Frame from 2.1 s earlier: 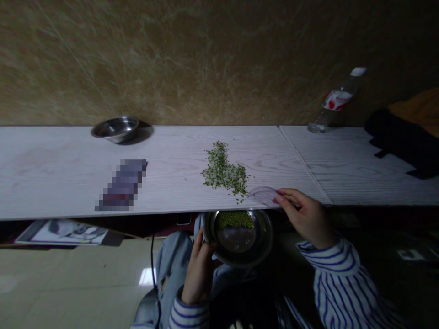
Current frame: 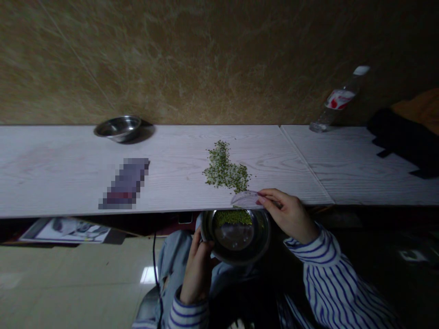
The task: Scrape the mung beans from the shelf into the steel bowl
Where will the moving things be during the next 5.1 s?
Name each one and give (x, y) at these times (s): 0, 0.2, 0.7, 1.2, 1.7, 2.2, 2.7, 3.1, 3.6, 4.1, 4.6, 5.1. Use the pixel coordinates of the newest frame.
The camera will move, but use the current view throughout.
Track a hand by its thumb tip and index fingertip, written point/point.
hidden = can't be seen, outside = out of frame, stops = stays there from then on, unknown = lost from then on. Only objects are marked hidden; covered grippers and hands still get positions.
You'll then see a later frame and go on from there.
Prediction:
clear plastic protractor: (246, 198) (254, 194) (255, 185) (251, 188) (250, 189) (249, 190) (248, 188) (245, 188) (242, 191) (228, 189) (236, 196) (240, 181)
steel bowl with mung beans: (236, 235) (236, 235) (236, 235) (235, 235) (235, 235) (235, 235) (234, 235) (234, 235) (234, 235) (227, 236) (233, 237) (236, 236)
left hand: (212, 238)/(207, 220) (212, 239)/(208, 221) (213, 238)/(208, 220) (211, 240)/(207, 221) (211, 239)/(207, 221) (210, 239)/(206, 221) (210, 238)/(206, 220) (210, 238)/(206, 221) (210, 238)/(205, 220) (202, 239)/(198, 222) (207, 242)/(203, 223) (210, 240)/(207, 224)
right hand: (260, 199)/(256, 195) (266, 197)/(263, 193) (264, 186)/(261, 183) (263, 190)/(260, 186) (263, 191)/(259, 187) (262, 192)/(258, 188) (261, 189)/(257, 185) (258, 189)/(254, 185) (255, 191)/(252, 188) (241, 188)/(235, 184) (249, 196)/(244, 192) (251, 181)/(246, 178)

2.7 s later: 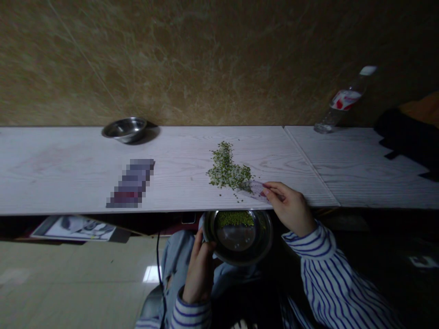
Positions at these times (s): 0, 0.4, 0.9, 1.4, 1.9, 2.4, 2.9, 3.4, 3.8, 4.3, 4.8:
clear plastic protractor: (252, 189) (249, 189) (246, 192) (232, 190) (240, 197) (243, 182) (250, 160) (256, 163) (253, 171) (251, 181) (252, 186)
left hand: (214, 238)/(210, 220) (214, 239)/(210, 221) (214, 238)/(209, 221) (206, 239)/(202, 222) (211, 242)/(207, 223) (214, 240)/(210, 224) (218, 233)/(213, 218) (221, 232)/(219, 218) (222, 235)/(218, 219) (220, 238)/(214, 221) (221, 238)/(215, 221)
right hand: (265, 190)/(261, 186) (262, 190)/(258, 186) (259, 192)/(256, 189) (245, 189)/(239, 185) (253, 197)/(248, 193) (255, 181)/(250, 178) (261, 161)/(258, 159) (263, 162)/(263, 161) (262, 171)/(262, 171) (259, 181)/(258, 179) (263, 185)/(261, 182)

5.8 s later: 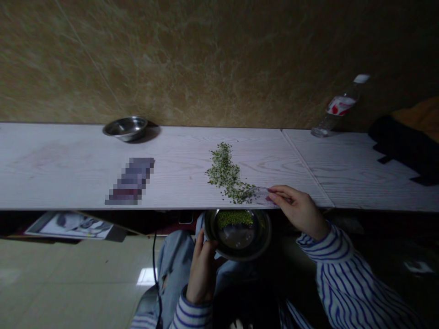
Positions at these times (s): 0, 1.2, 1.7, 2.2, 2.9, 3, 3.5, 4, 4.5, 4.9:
clear plastic protractor: (257, 194) (245, 194) (246, 196) (244, 185) (231, 182) (230, 182) (231, 184) (228, 189) (228, 192) (226, 193)
steel bowl with mung beans: (238, 233) (237, 233) (236, 233) (234, 232) (231, 231) stops
left hand: (217, 237)/(211, 221) (216, 238)/(211, 222) (215, 238)/(210, 221) (212, 235)/(209, 221) (209, 234)/(207, 220) (208, 234)/(207, 220) (208, 235)/(207, 220) (207, 235)/(203, 220) stops
right hand: (269, 195)/(266, 191) (258, 196)/(254, 192) (259, 198)/(255, 194) (253, 186)/(249, 182) (242, 182)/(237, 178) (240, 182)/(236, 179) (242, 184)/(238, 181) (241, 187)/(237, 184) (240, 190)/(236, 186) (239, 191)/(234, 188)

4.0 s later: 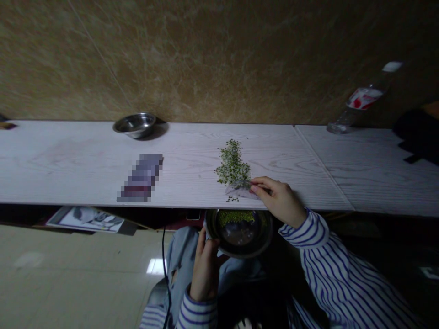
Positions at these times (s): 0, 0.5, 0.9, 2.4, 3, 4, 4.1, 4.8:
clear plastic protractor: (239, 189) (238, 192) (237, 193) (253, 190) (247, 199) (241, 194) (241, 188) (280, 174)
right hand: (253, 187)/(248, 184) (252, 190)/(247, 186) (250, 191)/(245, 188) (266, 190)/(262, 186) (261, 197)/(255, 194) (254, 193)/(249, 190) (255, 189)/(250, 186) (292, 176)/(289, 173)

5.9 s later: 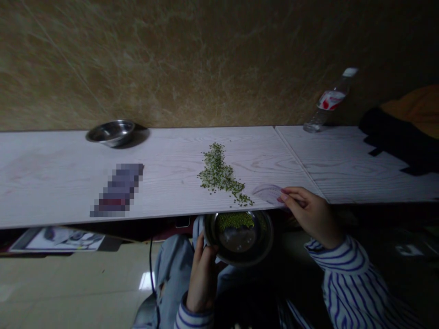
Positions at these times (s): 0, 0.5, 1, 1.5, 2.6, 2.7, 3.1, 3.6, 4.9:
clear plastic protractor: (268, 192) (264, 199) (256, 197) (248, 196) (252, 185) (250, 183) (247, 187) (245, 189) (243, 193)
right hand: (280, 195)/(279, 192) (279, 202)/(277, 200) (269, 199)/(266, 196) (259, 198)/(256, 195) (262, 185)/(259, 182) (261, 184)/(258, 181) (259, 187)/(255, 184) (256, 190)/(252, 187) (256, 194)/(252, 189)

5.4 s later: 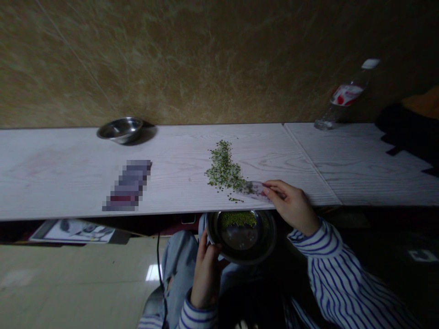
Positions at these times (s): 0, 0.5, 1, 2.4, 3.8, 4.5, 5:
clear plastic protractor: (252, 189) (247, 189) (237, 191) (235, 183) (239, 186) (225, 191) (238, 197)
steel bowl with mung beans: (241, 236) (240, 235) (236, 235) (233, 235) (233, 235) (227, 234) (234, 238)
left hand: (219, 241)/(214, 223) (218, 239)/(214, 222) (215, 240)/(208, 223) (211, 241)/(204, 222) (210, 241)/(204, 223) (204, 240)/(199, 221) (210, 243)/(205, 224)
right hand: (264, 190)/(261, 186) (260, 188)/(256, 185) (250, 189)/(246, 185) (248, 182)/(243, 178) (252, 186)/(247, 183) (238, 188)/(233, 185) (251, 195)/(246, 192)

